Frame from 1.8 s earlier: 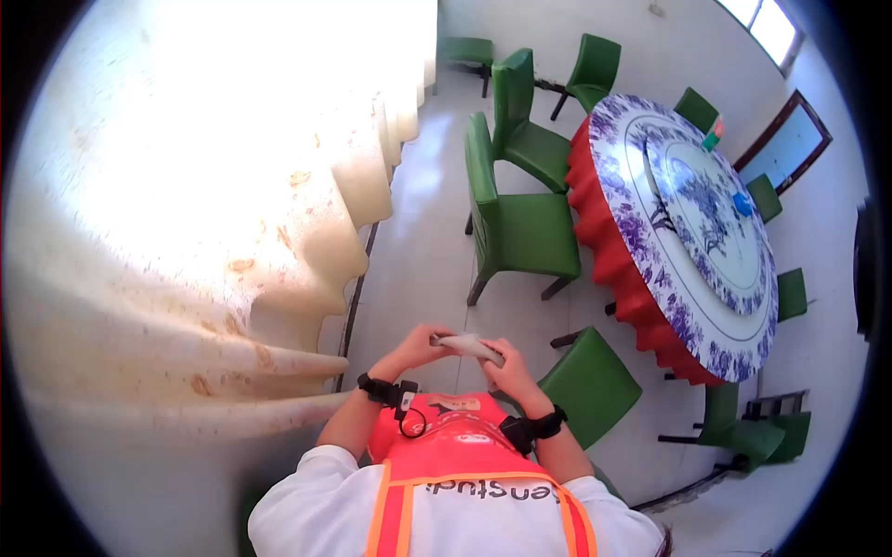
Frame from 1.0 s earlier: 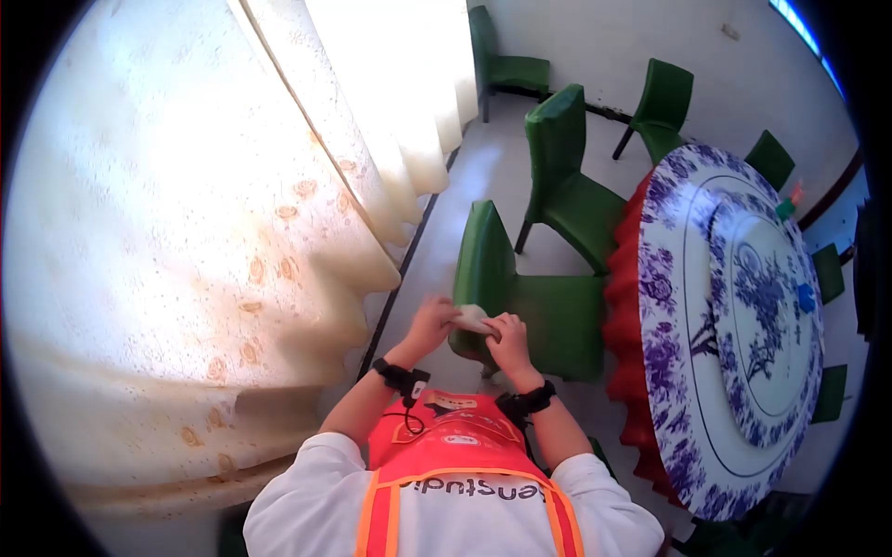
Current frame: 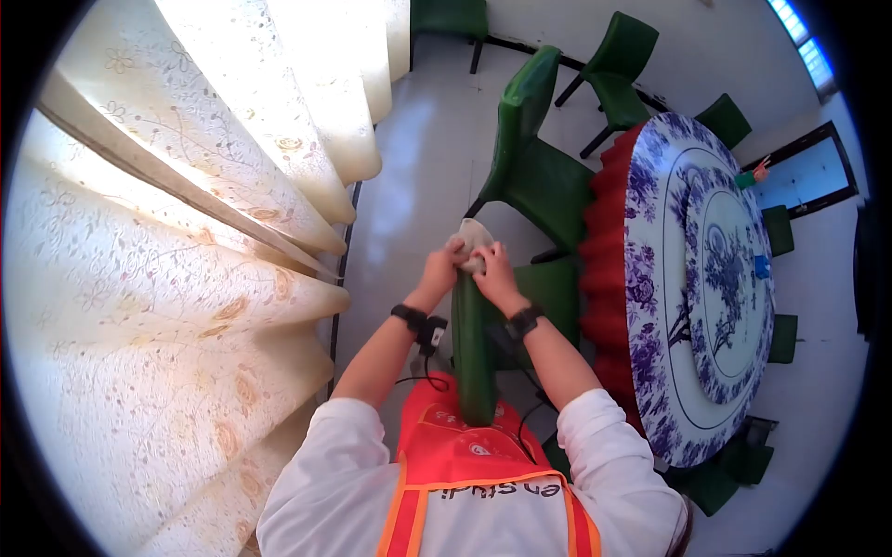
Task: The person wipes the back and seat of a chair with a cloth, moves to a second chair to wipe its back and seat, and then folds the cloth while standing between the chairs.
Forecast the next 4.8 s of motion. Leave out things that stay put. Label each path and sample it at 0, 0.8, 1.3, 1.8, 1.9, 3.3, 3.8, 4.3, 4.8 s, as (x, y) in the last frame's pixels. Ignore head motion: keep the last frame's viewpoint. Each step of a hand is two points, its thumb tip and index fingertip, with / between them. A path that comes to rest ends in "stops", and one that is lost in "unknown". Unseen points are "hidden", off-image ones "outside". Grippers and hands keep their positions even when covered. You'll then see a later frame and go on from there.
beige cleaning cloth: (474, 241) (465, 344) (528, 436) (529, 407) (527, 400) (507, 306) (499, 286) (494, 277) (515, 321)
left hand: (454, 264)/(468, 254) (449, 369)/(459, 355) (518, 445)/(517, 442) (510, 399)/(514, 393) (505, 393)/(507, 387) (503, 316)/(505, 308) (492, 302)/(492, 293) (489, 295)/(488, 284) (505, 334)/(507, 327)
right hand: (479, 273)/(475, 257) (477, 367)/(471, 358) (542, 438)/(526, 430) (541, 412)/(533, 398) (538, 404)/(529, 393) (521, 312)/(518, 307) (507, 296)/(501, 290) (504, 285)/(496, 280) (523, 328)/(520, 325)

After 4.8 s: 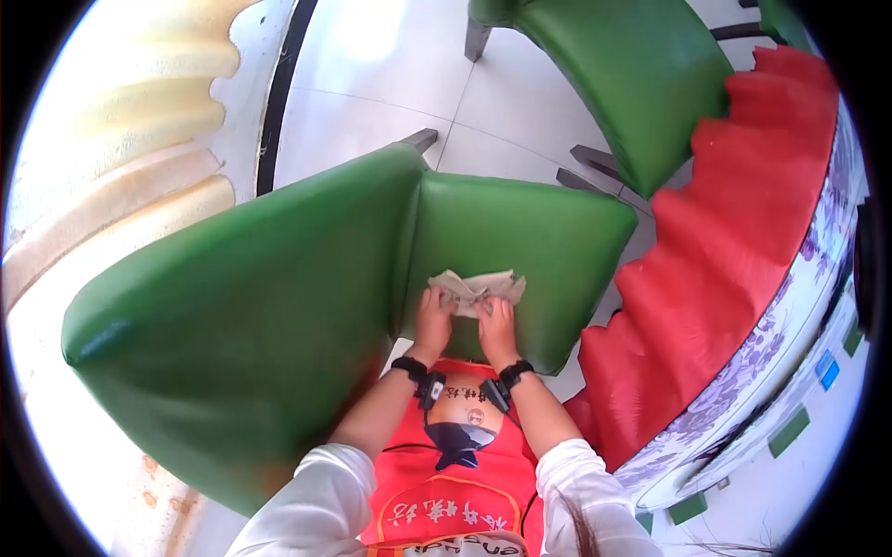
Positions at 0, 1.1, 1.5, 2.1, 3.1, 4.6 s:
beige cleaning cloth: (475, 291) (548, 327) (573, 262) (530, 324) (512, 320) (465, 213)
left hand: (446, 309)/(455, 296) (543, 344)/(548, 334) (540, 271)/(551, 265) (491, 339)/(505, 332) (486, 321)/(500, 312) (434, 236)/(452, 222)
right hand: (482, 311)/(479, 305) (560, 352)/(566, 341) (571, 294)/(574, 278) (532, 352)/(530, 338) (525, 344)/(524, 329) (479, 237)/(473, 220)

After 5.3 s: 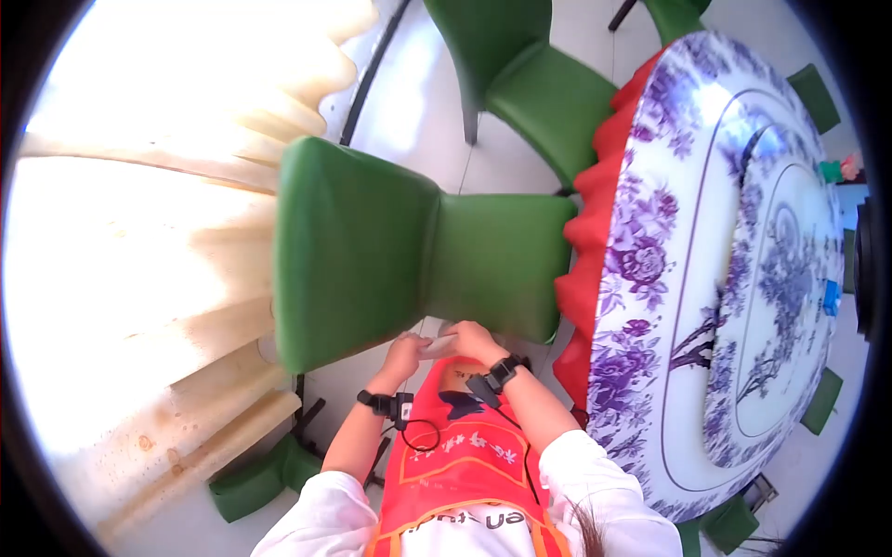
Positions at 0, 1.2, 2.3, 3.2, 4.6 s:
beige cleaning cloth: (439, 344) (273, 341) (315, 149) outside outside
left hand: (413, 352)/(431, 340) (254, 348)/(256, 333) (318, 109)/(337, 113) outside outside
right hand: (452, 341)/(443, 335) (295, 354)/(292, 333) (318, 183)/(333, 180) outside outside

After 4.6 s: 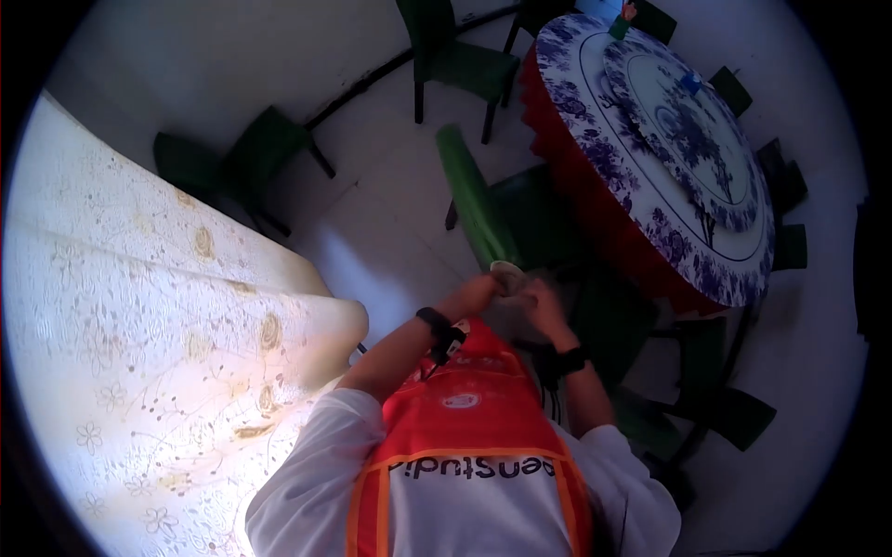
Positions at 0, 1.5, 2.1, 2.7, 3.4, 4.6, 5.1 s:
beige cleaning cloth: (507, 277) (488, 187) (457, 176) (407, 198) (404, 91) (486, 178) (549, 267)
green covered dining chair: (505, 220) (504, 225) (493, 225) (452, 234) (441, 249) stops
left hand: (494, 298)/(505, 295) (452, 175)/(479, 174) (429, 168)/(443, 169) (374, 180)/(390, 186) (413, 90)/(417, 96) (499, 172)/(498, 177) (546, 252)/(549, 266)
right hand: (527, 304)/(520, 293) (471, 201)/(489, 185) (445, 194)/(452, 183) (390, 209)/(399, 196) (396, 89)/(405, 92) (471, 182)/(476, 188) (531, 269)/(539, 273)

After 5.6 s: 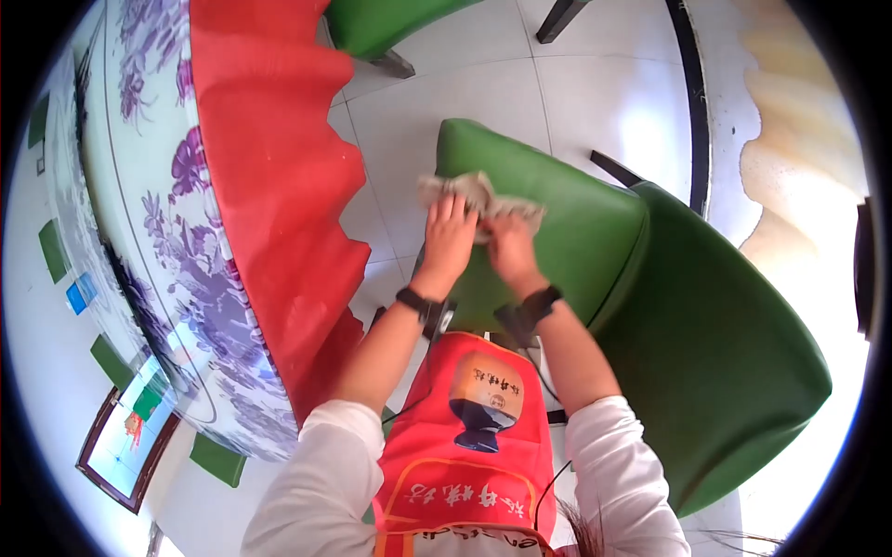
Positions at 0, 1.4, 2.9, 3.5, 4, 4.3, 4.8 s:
beige cleaning cloth: (481, 202) (596, 255) (597, 265) (561, 315) (576, 286) (485, 298) (450, 309)
left hand: (467, 226)/(471, 215) (578, 273)/(591, 267) (587, 289)/(598, 284) (538, 324)/(556, 320) (561, 311)/(577, 302) (467, 318)/(479, 308) (421, 324)/(440, 319)
right hand: (495, 240)/(484, 227) (600, 287)/(606, 270) (608, 307)/(616, 285) (563, 339)/(569, 324) (598, 304)/(598, 292) (502, 314)/(497, 303) (463, 332)/(459, 320)

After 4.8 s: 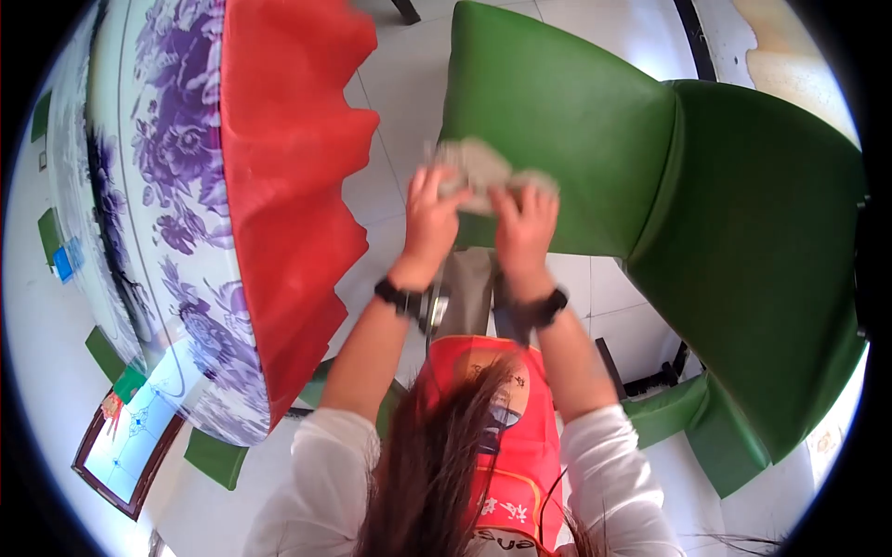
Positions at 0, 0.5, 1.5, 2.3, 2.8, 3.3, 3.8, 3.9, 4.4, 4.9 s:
beige cleaning cloth: (484, 174) (463, 241) outside (280, 444) (185, 454) (214, 407) (191, 383) (207, 396) (290, 451) (352, 529)
left hand: (446, 201)/(473, 188) (440, 254)/(442, 246) outside unknown
right hand: (504, 210)/(498, 187) (478, 264)/(467, 259) outside/(280, 543) (308, 465)/(283, 431) (205, 452)/(185, 441) (229, 423)/(227, 421) (204, 398)/(193, 398) (224, 413)/(212, 407) (279, 456)/(284, 452) (346, 522)/(341, 520)

